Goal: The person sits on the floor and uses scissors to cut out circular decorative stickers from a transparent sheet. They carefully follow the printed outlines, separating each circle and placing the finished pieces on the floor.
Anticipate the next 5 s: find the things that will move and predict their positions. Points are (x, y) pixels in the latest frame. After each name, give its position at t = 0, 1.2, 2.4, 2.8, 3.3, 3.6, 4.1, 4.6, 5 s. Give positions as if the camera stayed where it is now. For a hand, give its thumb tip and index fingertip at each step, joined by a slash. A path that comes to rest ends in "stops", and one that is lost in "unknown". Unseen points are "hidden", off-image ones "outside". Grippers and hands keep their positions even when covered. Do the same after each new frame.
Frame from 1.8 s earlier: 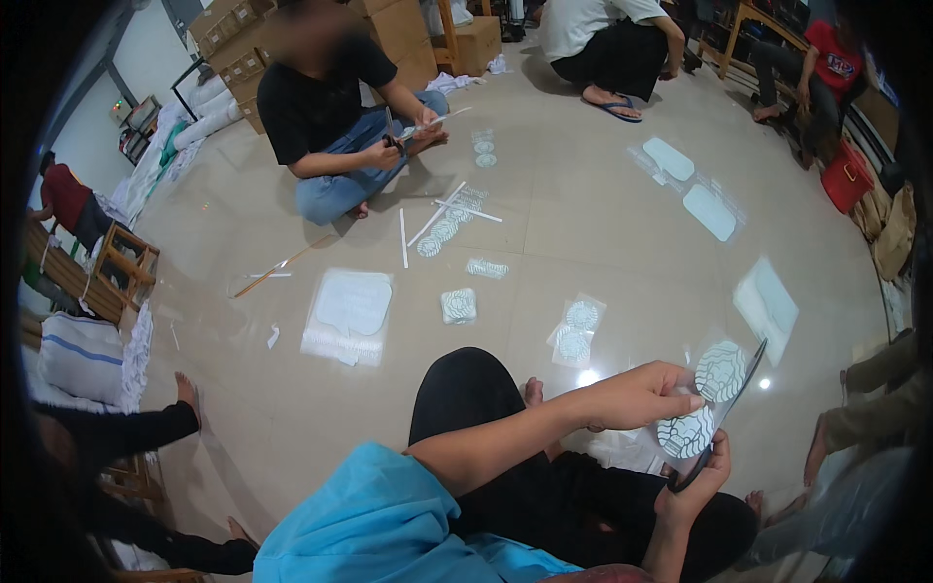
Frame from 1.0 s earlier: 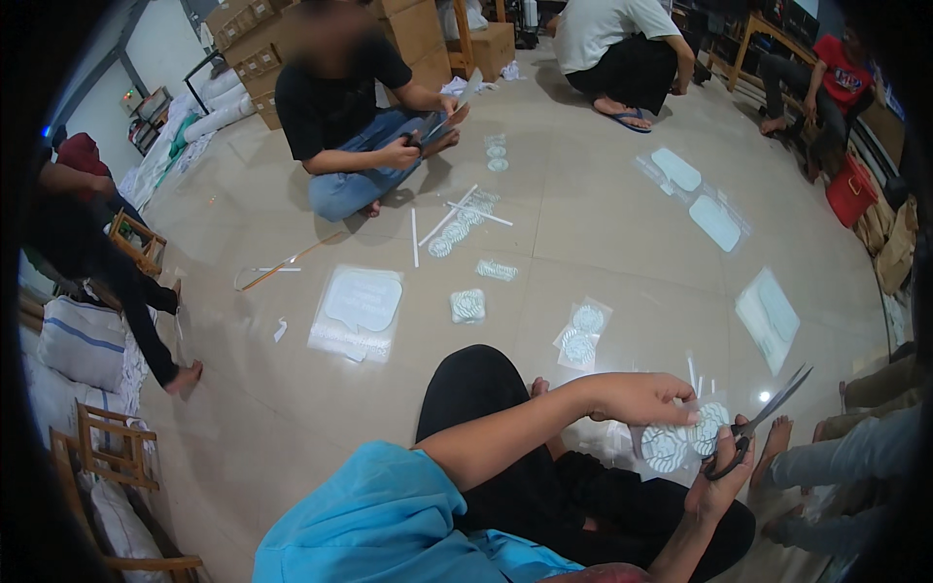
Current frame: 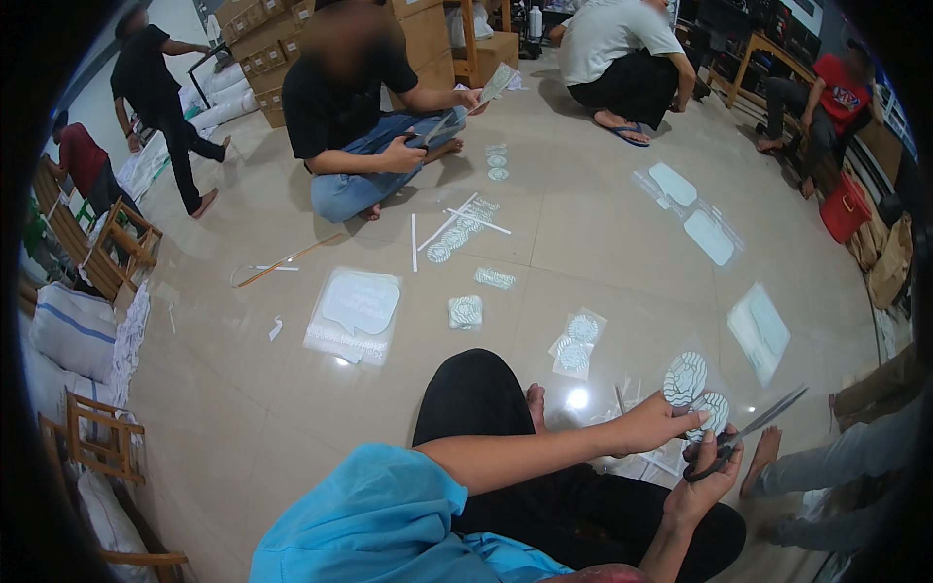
black-handled scissors: (735, 439) (668, 430) (674, 436) (675, 430) (683, 435) (689, 431) (716, 439) (721, 435) (654, 440)
clear sheet with two round stickers: (697, 398) (657, 328) (662, 345) (664, 341) (670, 353) (673, 358) (678, 364) (688, 384) (670, 319)
left hand: (707, 415)/(714, 404) (676, 337)/(686, 342) (685, 352)/(691, 359) (687, 354)/(691, 361) (691, 364)/(697, 369) (690, 372)/(698, 377) (698, 381)/(701, 384) (697, 387)/(697, 378) (675, 327)/(674, 334)
right hand: (712, 433)/(726, 425) (643, 439)/(655, 426) (647, 439)/(660, 428) (648, 438)/(661, 428) (658, 438)/(670, 429) (663, 435)/(674, 427) (690, 438)/(703, 427) (687, 433)/(709, 422) (625, 457)/(640, 436)

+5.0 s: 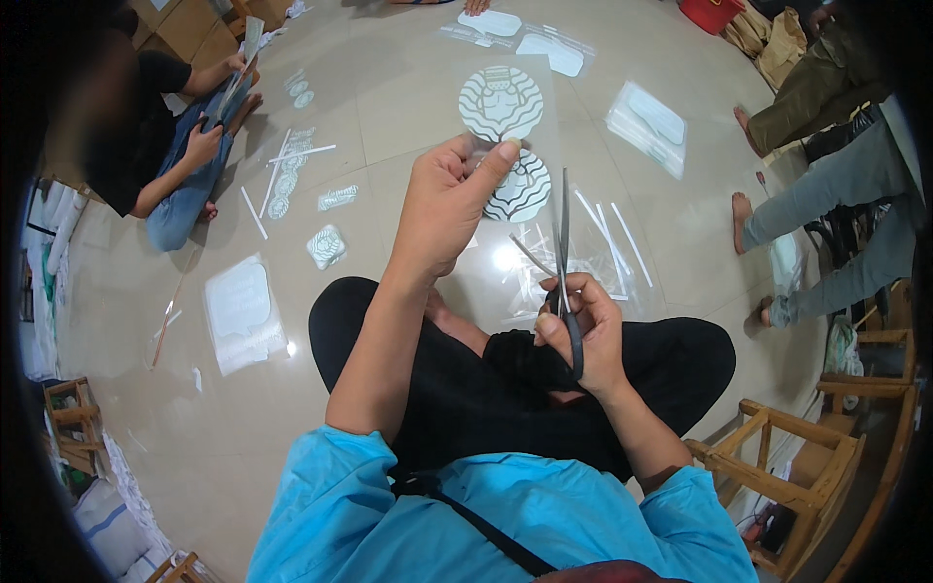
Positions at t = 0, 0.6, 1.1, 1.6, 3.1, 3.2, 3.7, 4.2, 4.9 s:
black-handled scissors: (564, 284) (564, 282) (566, 280) (578, 277) (592, 264) (595, 265) (599, 262) (610, 254) (622, 248)
clear sheet with two round stickers: (506, 141) (514, 148) (514, 148) (533, 159) (555, 192) (558, 196) (562, 198) (574, 211) (586, 233)
left hand: (514, 147)/(522, 156) (522, 147)/(527, 161) (521, 146)/(530, 159) (540, 162)/(540, 181) (550, 170)/(562, 171) (555, 173)/(566, 174) (557, 179)/(568, 180) (572, 193)/(582, 193) (590, 210)/(595, 220)
right hand: (538, 319)/(547, 286) (534, 317)/(546, 284) (536, 311)/(549, 284) (547, 301)/(558, 275) (558, 292)/(572, 273) (559, 292)/(574, 272) (563, 288)/(575, 274) (573, 287)/(586, 265) (588, 286)/(603, 255)

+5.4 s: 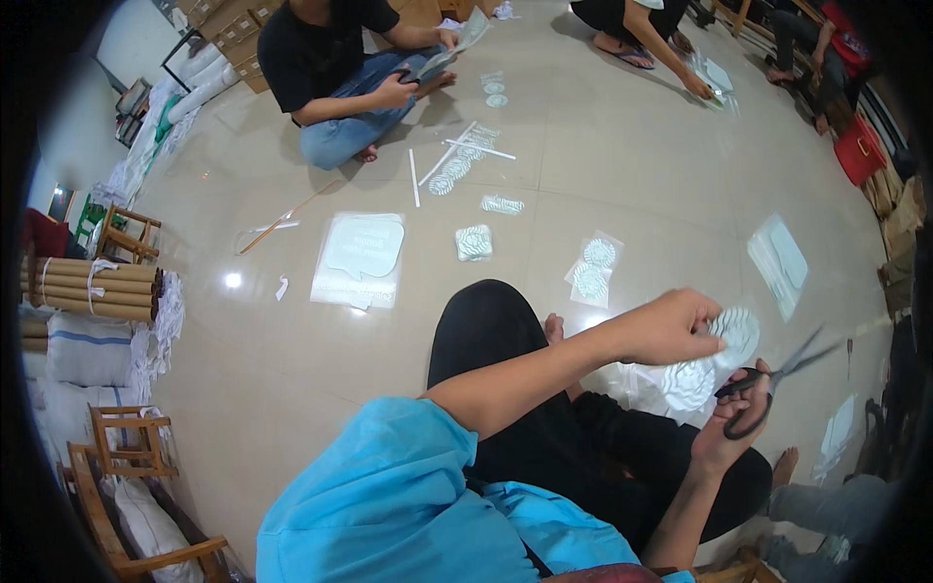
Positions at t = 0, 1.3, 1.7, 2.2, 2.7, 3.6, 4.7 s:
black-handled scissors: (773, 379) (701, 369) (706, 366) (709, 366) (708, 369) (725, 365) (784, 374)
clear sheet with two round stickers: (710, 360) (689, 247) (696, 255) (701, 260) (701, 261) (711, 285) (728, 321)
left hand: (719, 347)/(710, 349) (697, 240)/(710, 238) (703, 246)/(717, 251) (708, 251)/(720, 256) (708, 255)/(721, 261) (717, 280)/(726, 280) (729, 300)/(737, 306)
right hand: (757, 379)/(757, 359) (673, 385)/(688, 364) (672, 382)/(688, 362) (675, 382)/(692, 363) (677, 381)/(691, 367) (697, 370)/(708, 360) (754, 364)/(769, 355)

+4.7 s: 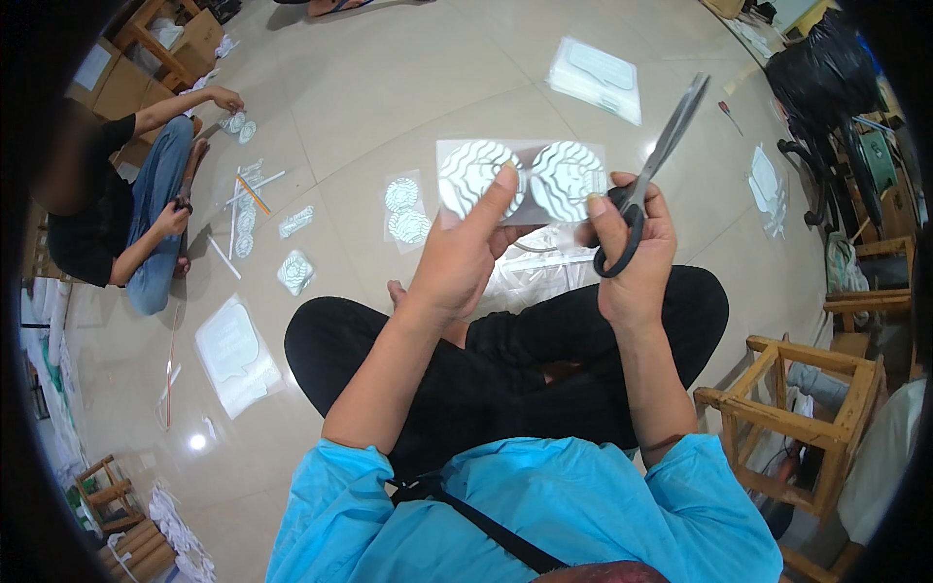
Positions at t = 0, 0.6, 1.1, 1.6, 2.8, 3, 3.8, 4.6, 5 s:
black-handled scissors: (640, 187) (513, 264) (509, 268) (523, 242) (535, 229) (539, 223) (548, 220) (564, 228) (626, 193)
clear sheet with two round stickers: (523, 181) (321, 136) (309, 154) (395, 146) (468, 153) (485, 156) (550, 227) outside (560, 414)
left hand: (496, 164)/(525, 158) (353, 127)/(399, 93) (363, 131)/(408, 95) (398, 135)/(448, 102) (434, 144)/(486, 114) (446, 151)/(496, 119) (479, 165)/(519, 137) (475, 168)/(478, 149) (522, 190)/(512, 168)
right hand: (591, 201)/(609, 178) (493, 310)/(498, 271) (489, 318)/(496, 279) (496, 288)/(504, 252) (505, 270)/(516, 245) (510, 263)/(520, 240) (517, 249)/(526, 232) (534, 249)/(549, 214) (589, 207)/(598, 187)

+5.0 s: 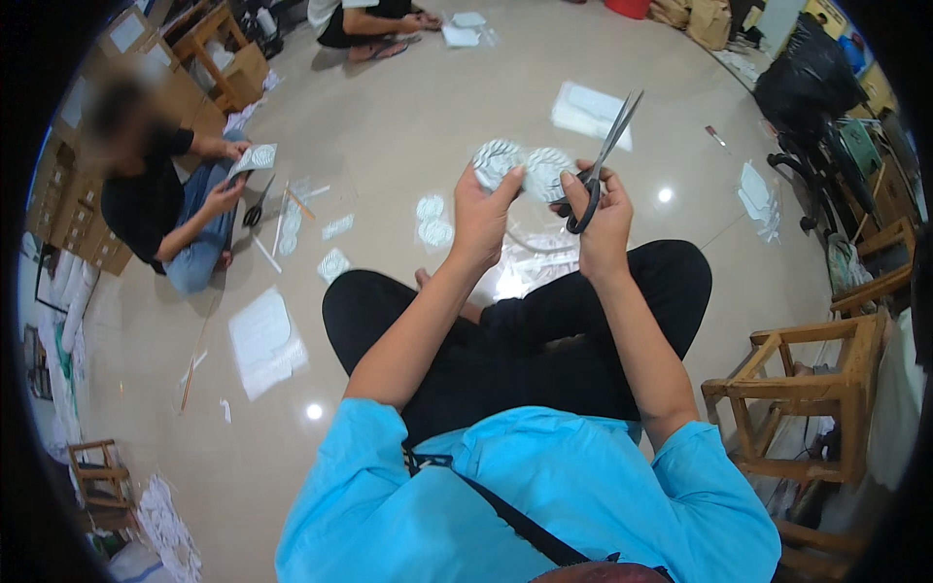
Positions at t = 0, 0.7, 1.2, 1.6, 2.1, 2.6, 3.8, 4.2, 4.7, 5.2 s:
black-handled scissors: (598, 168) (588, 179) (596, 183) (573, 184) (574, 187) (569, 189) (561, 201) (556, 199) (567, 191) (614, 170)
clear sheet with two round stickers: (523, 171) (536, 187) (545, 187) (328, 202) (332, 261) hidden (335, 256) stops
clear sheet with two round stickers: (433, 220) (433, 220) (433, 220) (433, 220) (433, 220) (433, 220) (439, 221) (439, 210) (464, 141) (549, 160)
left hand: (522, 167)/(515, 156) (527, 173)/(518, 163) (544, 181)/(530, 157) (335, 208)/(322, 199) (320, 273)/(304, 266) (428, 212)/(414, 185) (428, 205)/(424, 196) (423, 194)/(424, 181) (460, 137)/(455, 118) (502, 154)/(488, 139)
right hand: (570, 178)/(578, 168) (565, 182)/(571, 174) (568, 186)/(579, 175) (550, 194)/(558, 186) (554, 195)/(561, 190) (548, 199)/(555, 192) (541, 210)/(546, 206) (536, 209)/(542, 206) (545, 198)/(553, 200) (579, 177)/(591, 170)

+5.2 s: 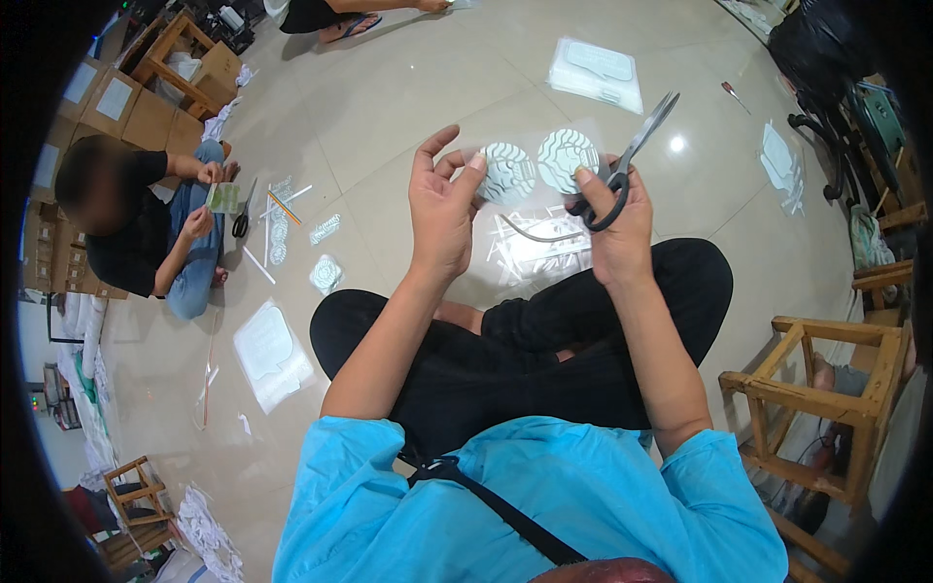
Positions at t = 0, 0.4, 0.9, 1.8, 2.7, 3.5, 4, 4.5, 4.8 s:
black-handled scissors: (624, 163) (584, 116) (503, 216) (501, 231) (504, 228) (502, 230) (505, 227) (513, 215) (512, 214)
clear sheet with two round stickers: (536, 166) (505, 191) (371, 135) (359, 136) (359, 136) (358, 148) (370, 150) (389, 162) (400, 163)
left hand: (478, 157)/(462, 133) (504, 191)/(513, 167) (400, 131)/(394, 98) (386, 134)/(376, 98) (388, 134)/(378, 97) (380, 127)/(358, 92) (394, 133)/(369, 93) (416, 141)/(394, 95) (424, 144)/(402, 98)
right hand: (579, 175)/(595, 161) (549, 152)/(562, 118) (491, 246)/(494, 228) (483, 274)/(489, 238) (483, 271)/(490, 240) (483, 271)/(490, 243) (484, 267)/(493, 240) (495, 251)/(502, 230) (494, 250)/(502, 228)

